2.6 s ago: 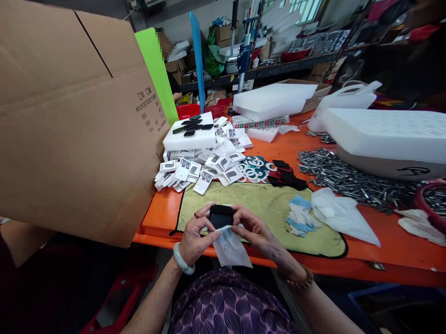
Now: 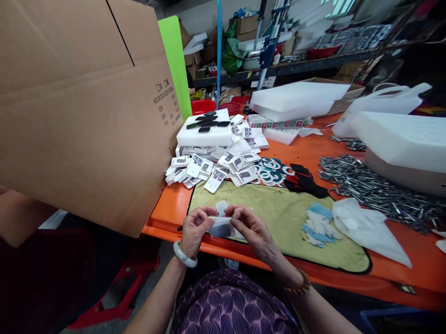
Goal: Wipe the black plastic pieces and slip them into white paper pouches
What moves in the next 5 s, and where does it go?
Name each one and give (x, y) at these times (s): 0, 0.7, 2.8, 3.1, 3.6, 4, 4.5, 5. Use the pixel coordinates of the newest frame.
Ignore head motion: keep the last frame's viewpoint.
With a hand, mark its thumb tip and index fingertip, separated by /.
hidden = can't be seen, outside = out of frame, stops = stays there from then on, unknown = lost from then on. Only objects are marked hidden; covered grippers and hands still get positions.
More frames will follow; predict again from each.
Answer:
white paper pouch: (222, 226) (204, 211) stops
bunch of black plastic pieces: (207, 120) (207, 120) (199, 115) (199, 188) (233, 229) (233, 237) (225, 235) (257, 207)
left hand: (214, 218)/(206, 224) (187, 207)/(186, 210) (181, 200)/(180, 203) (195, 185)/(203, 185) (223, 211)/(243, 224) (224, 215)/(237, 220) (227, 215)/(232, 219) (234, 211)/(233, 209)
right hand: (231, 219)/(235, 223) (207, 204)/(209, 202) (196, 124)/(203, 118) (199, 184)/(204, 185) (232, 202)/(231, 204) (233, 220)/(226, 216) (233, 242)/(225, 227) (255, 200)/(256, 196)

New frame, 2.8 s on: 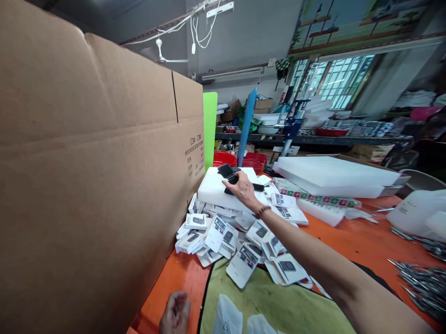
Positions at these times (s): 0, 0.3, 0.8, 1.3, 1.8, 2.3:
bunch of black plastic pieces: (229, 173) (232, 298) outside outside outside outside
left hand: (191, 297)/(186, 295) (227, 295)/(232, 283) outside outside outside outside
right hand: (224, 182)/(233, 177) (232, 289)/(235, 286) outside outside outside outside

